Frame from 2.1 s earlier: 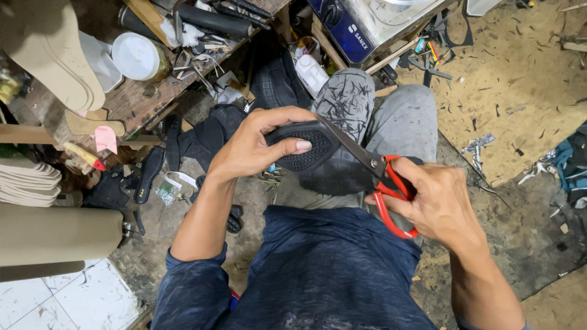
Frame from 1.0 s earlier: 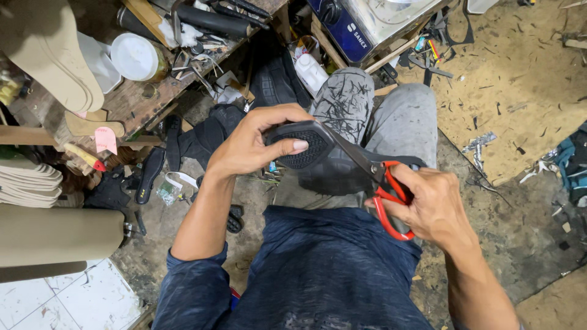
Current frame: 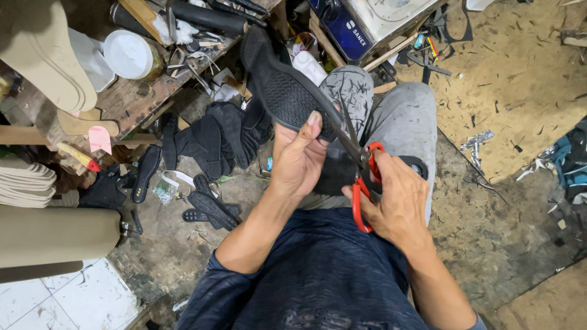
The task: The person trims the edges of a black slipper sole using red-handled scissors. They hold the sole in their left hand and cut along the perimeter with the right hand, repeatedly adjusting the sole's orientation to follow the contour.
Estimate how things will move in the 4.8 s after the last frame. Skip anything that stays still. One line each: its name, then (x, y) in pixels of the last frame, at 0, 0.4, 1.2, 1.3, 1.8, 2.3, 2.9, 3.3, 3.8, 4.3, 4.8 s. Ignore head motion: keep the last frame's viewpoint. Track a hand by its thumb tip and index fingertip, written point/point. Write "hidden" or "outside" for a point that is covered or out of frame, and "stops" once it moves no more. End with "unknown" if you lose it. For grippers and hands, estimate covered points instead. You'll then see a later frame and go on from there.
red-handled scissors: (363, 163) (359, 158) (368, 167) (362, 165) (372, 170) (360, 177) (367, 173) (385, 157) (360, 158) (359, 159) (366, 157)
black rubber slipper sole: (284, 89) (291, 100) (292, 92) (294, 87) (275, 82) (276, 83) (291, 89) (303, 104) (317, 134) (320, 139) (321, 144)
left hand: (314, 119)/(313, 96) (316, 124)/(309, 98) (316, 126)/(298, 88) (320, 127)/(301, 88) (283, 101)/(277, 76) (289, 107)/(280, 77) (314, 125)/(299, 86) (310, 115)/(306, 86) (324, 134)/(315, 92) (326, 139)/(317, 95) (328, 144)/(321, 101)
right hand: (344, 191)/(372, 161) (339, 183)/(370, 159) (355, 187)/(371, 165) (351, 185)/(374, 169) (361, 191)/(377, 183) (348, 198)/(368, 182) (356, 190)/(375, 180) (372, 176)/(381, 167) (348, 181)/(369, 158) (349, 177)/(369, 161) (353, 172)/(373, 161)

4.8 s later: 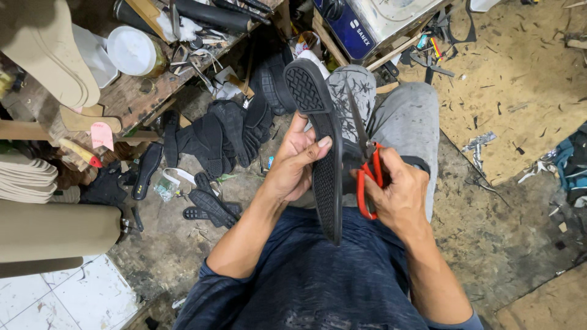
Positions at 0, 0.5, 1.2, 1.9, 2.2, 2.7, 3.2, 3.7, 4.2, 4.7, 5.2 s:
red-handled scissors: (368, 156) (376, 157) (379, 166) (404, 156) (422, 152) (426, 154) (424, 155) (417, 173) (379, 189) stops
black rubber slipper sole: (323, 142) (327, 144) (315, 121) (256, 83) (249, 99) (257, 81) (289, 84) stops
black rubber slipper sole: (352, 165) (352, 165) (352, 165) (352, 165) (352, 165) (352, 165) (347, 164) (355, 100) (348, 108) (365, 115) (372, 129)
left hand: (329, 142)/(323, 99) (334, 144)/(326, 101) (315, 130)/(313, 100) (248, 65)/(227, 43) (233, 70)/(215, 44) (246, 79)/(238, 60) (369, 195)/(383, 156) (340, 125)/(336, 127) (320, 122)/(314, 84) (330, 135)/(325, 98) (334, 144)/(334, 112)
right hand: (354, 171)/(375, 160) (361, 176)/(369, 169) (364, 188)/(387, 166) (392, 176)/(417, 161) (410, 172)/(427, 169) (414, 173)/(428, 173) (412, 174)/(420, 168) (402, 191)/(404, 183) (373, 209)/(378, 194) (370, 204)/(380, 200) (372, 195)/(380, 189)

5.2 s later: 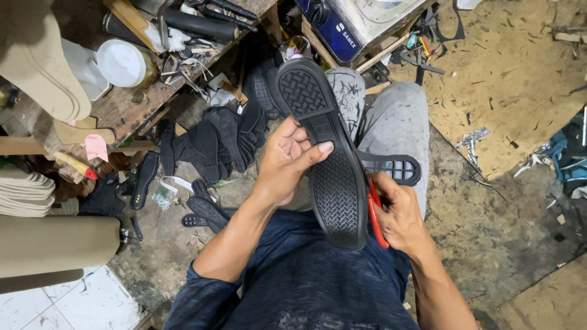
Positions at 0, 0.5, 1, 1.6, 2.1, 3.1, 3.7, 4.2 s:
red-handled scissors: (371, 188) (372, 174) (379, 182) (369, 178) (368, 170) (378, 171) (365, 162) (370, 170)
black rubber slipper sole: (327, 148) (337, 163) (329, 144) (328, 159) (334, 169) (319, 162) (325, 158) (306, 148)
left hand: (324, 148)/(323, 117) (333, 159)/(334, 127) (326, 147)/(325, 119) (324, 149)/(325, 122) (333, 159)/(335, 132) (306, 135)/(302, 104) (321, 146)/(319, 121) (307, 142)/(309, 106)
right hand: (366, 197)/(373, 191) (365, 186)/(379, 181) (373, 191)/(379, 183) (368, 198)/(380, 182) (366, 191)/(379, 173) (368, 190)/(382, 172) (353, 187)/(380, 170) (358, 193)/(381, 173)

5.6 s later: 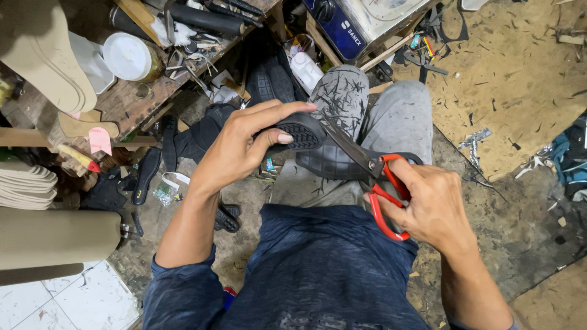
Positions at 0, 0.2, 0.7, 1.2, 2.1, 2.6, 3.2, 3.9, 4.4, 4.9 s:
red-handled scissors: (377, 172) (374, 175) (377, 173) (393, 162) (366, 165) (365, 179) (361, 175) (361, 171) (362, 165) (369, 171)
black rubber slipper sole: (295, 133) (295, 133) (292, 144) (259, 52) (258, 90) (260, 71) (290, 93) (297, 109) (309, 126) (312, 125)
left hand: (286, 135)/(310, 106) (278, 133)/(309, 105) (288, 150)/(306, 123) (292, 114)/(276, 66) (302, 125)/(281, 92) (295, 120)/(270, 66) (308, 135)/(298, 90) (313, 133)/(306, 103) (323, 148)/(313, 108) (322, 153)/(316, 116)
right hand: (370, 197)/(392, 177) (368, 200)/(389, 178) (380, 198)/(399, 176) (383, 180)/(393, 173) (348, 190)/(376, 170) (354, 196)/(380, 184) (352, 192)/(372, 181) (361, 187)/(370, 177) (359, 181)/(374, 174) (356, 183)/(370, 179)

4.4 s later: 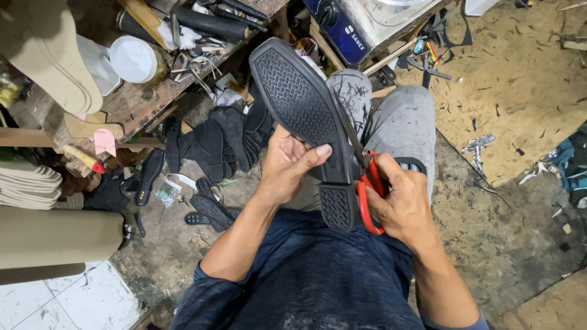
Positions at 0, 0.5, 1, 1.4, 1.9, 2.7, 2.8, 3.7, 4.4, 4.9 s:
red-handled scissors: (364, 167) (371, 173) (361, 175) (360, 168) (362, 172) (379, 169) (385, 169) (395, 161) (359, 161) (359, 172)
black rubber slipper sole: (312, 128) (314, 127) (307, 131) (312, 139) (307, 136) (304, 140) (302, 140) (251, 36) (271, 96) (272, 91)
left hand: (325, 150)/(315, 111) (324, 154)/(319, 118) (301, 127)/(290, 91) (311, 138)/(303, 102) (307, 132)/(300, 104) (302, 132)/(306, 104) (301, 134)/(306, 105) (245, 80)/(222, 51) (308, 129)/(297, 101) (306, 128)/(297, 99)
right hand: (361, 183)/(376, 176) (358, 185)/(372, 181) (350, 200)/(369, 179) (344, 192)/(370, 175) (350, 197)/(371, 178) (366, 188)/(385, 174) (372, 189)/(389, 173) (384, 181)/(392, 172) (342, 187)/(369, 164) (344, 194)/(373, 183)

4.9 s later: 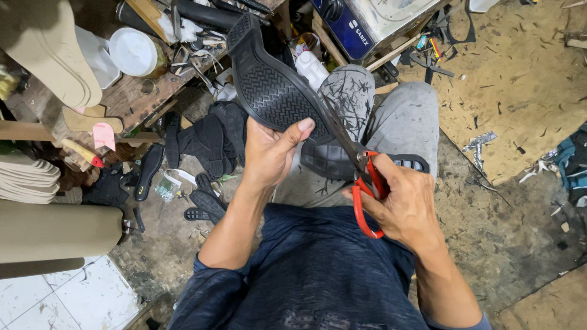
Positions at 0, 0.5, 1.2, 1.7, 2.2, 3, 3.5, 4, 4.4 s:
red-handled scissors: (360, 169) (366, 172) (368, 177) (364, 177) (365, 181) (369, 178) (365, 180) (367, 180) (366, 172)
black rubber slipper sole: (273, 86) (282, 87) (288, 88) (286, 90) (285, 93) (300, 102) (306, 111) (309, 120) (325, 138)
left hand: (307, 124)/(298, 95) (312, 130)/(290, 87) (310, 139)/(298, 95) (310, 133)/(288, 80) (297, 118)/(290, 87) (312, 127)/(301, 82) (319, 131)/(304, 88) (314, 131)/(301, 90) (326, 144)/(318, 101)
right hand: (345, 191)/(375, 180) (353, 192)/(374, 177) (357, 194)/(378, 185) (355, 197)/(375, 179) (356, 200)/(377, 187) (358, 196)/(374, 188) (359, 191)/(369, 185) (363, 190)/(369, 185) (364, 180)/(371, 178)

